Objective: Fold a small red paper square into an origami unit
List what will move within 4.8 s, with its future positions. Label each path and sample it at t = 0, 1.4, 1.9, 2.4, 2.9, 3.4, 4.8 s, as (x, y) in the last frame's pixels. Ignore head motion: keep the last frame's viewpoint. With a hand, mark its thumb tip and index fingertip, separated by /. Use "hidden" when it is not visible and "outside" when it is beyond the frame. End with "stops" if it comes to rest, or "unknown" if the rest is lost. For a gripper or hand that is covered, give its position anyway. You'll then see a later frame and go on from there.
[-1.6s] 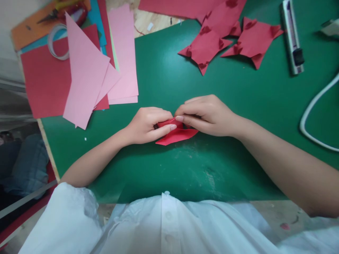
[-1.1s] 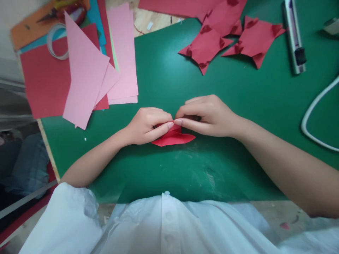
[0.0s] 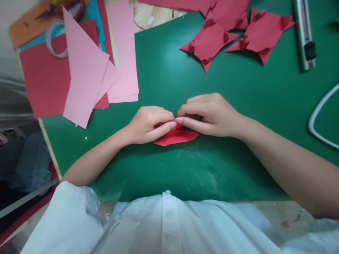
left hand: (178, 124)/(164, 132) (178, 123)/(164, 131) (178, 124)/(164, 131) (178, 122)/(166, 130) (179, 123)/(157, 130) (180, 126)/(154, 130) (179, 126)/(157, 132)
right hand: (175, 119)/(179, 124) (174, 119)/(178, 124) (175, 119)/(179, 123) (175, 119)/(186, 124) (178, 116)/(191, 125) (175, 126)/(194, 125) (174, 121)/(190, 125)

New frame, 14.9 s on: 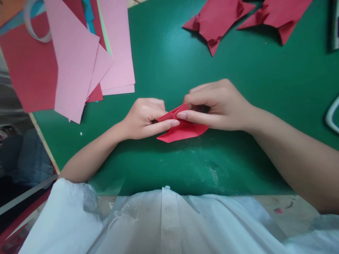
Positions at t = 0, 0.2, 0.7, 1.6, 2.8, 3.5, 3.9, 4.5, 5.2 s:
left hand: (181, 124)/(162, 130) (180, 124)/(161, 130) (182, 127)/(161, 129) (182, 128)/(161, 130) (183, 129)/(163, 130) (181, 124)/(161, 129) (178, 120)/(161, 128) (176, 117)/(171, 120) (177, 115)/(166, 122)
right hand: (176, 114)/(191, 119) (174, 114)/(192, 119) (176, 114)/(192, 119) (176, 113)/(191, 118) (175, 113)/(189, 118) (176, 111)/(192, 117) (177, 114)/(188, 119) (176, 116)/(195, 119) (178, 114)/(184, 115)

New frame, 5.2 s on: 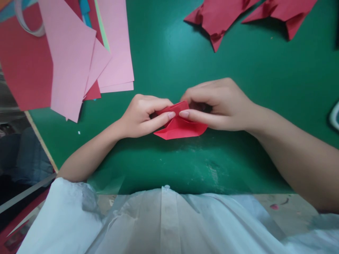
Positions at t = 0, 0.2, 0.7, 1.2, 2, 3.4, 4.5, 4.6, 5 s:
partly folded red paper: (180, 121) (180, 121) (183, 120) (184, 122) (183, 122) (175, 122) (179, 128) stops
left hand: (178, 114)/(166, 121) (178, 114)/(159, 122) (183, 121)/(161, 119) (183, 126)/(159, 121) (180, 119)/(167, 121) (175, 109)/(169, 119) (179, 117)/(171, 122) stops
right hand: (179, 113)/(185, 114) (178, 112)/(172, 104) (180, 103)/(171, 103) (182, 100)/(173, 104) (181, 104)/(173, 103) (179, 107)/(182, 114) (180, 113)/(183, 119) (180, 113)/(184, 119) (178, 115)/(184, 118)

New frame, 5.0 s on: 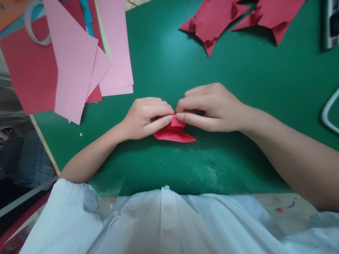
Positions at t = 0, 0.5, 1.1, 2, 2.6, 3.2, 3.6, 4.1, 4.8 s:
right hand: (175, 116)/(182, 119) (175, 118)/(180, 121) (174, 117)/(183, 121) (174, 116)/(186, 119) (173, 117)/(189, 119) (172, 118)/(188, 120) stops

